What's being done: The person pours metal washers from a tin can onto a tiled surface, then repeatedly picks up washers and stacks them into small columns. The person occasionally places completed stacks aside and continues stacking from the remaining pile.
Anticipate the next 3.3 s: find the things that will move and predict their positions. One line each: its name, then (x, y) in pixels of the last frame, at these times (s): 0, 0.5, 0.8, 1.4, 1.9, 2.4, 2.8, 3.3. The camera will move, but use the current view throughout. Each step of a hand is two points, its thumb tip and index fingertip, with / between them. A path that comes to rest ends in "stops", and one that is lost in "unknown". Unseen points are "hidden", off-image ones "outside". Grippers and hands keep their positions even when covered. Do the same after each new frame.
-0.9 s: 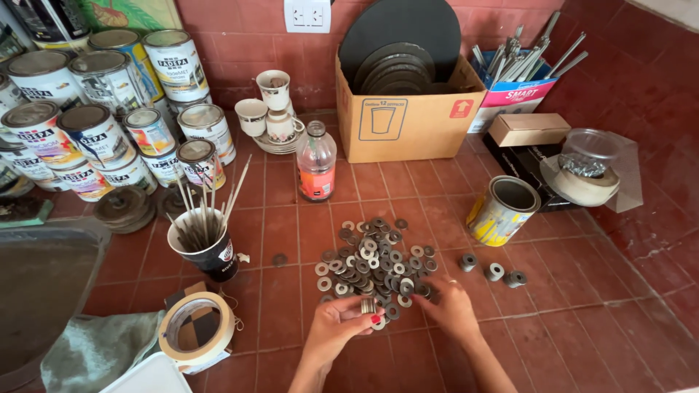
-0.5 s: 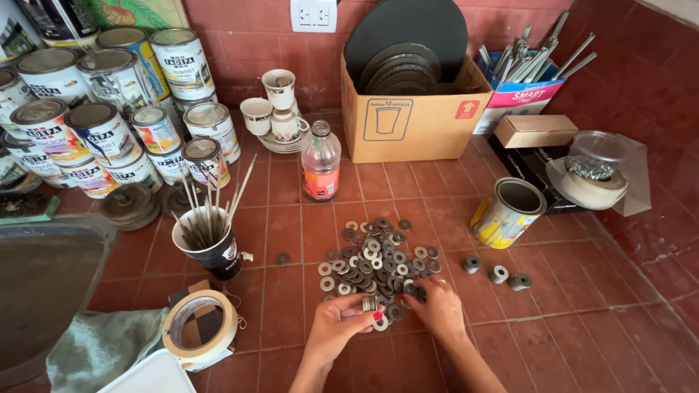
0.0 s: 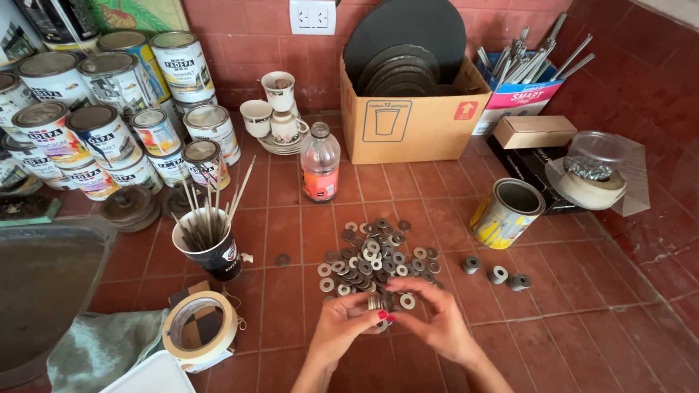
dark metal washer: hidden hidden hidden (425, 292) (425, 291) (399, 285) (388, 297) hidden
left hand: (384, 315)/(384, 296) (385, 315)/(386, 300) (386, 321)/(388, 306) (378, 304)/(376, 287) (379, 302)/(375, 284) (383, 301)/(383, 287) (381, 306)/(382, 291) (386, 315)/(389, 302)
right hand: (393, 315)/(392, 285) (376, 323)/(369, 294) (376, 323)/(368, 300) (441, 271)/(437, 261) (420, 278)/(431, 274) (406, 296)/(405, 272) (386, 313)/(381, 288) (383, 323)/(373, 290)

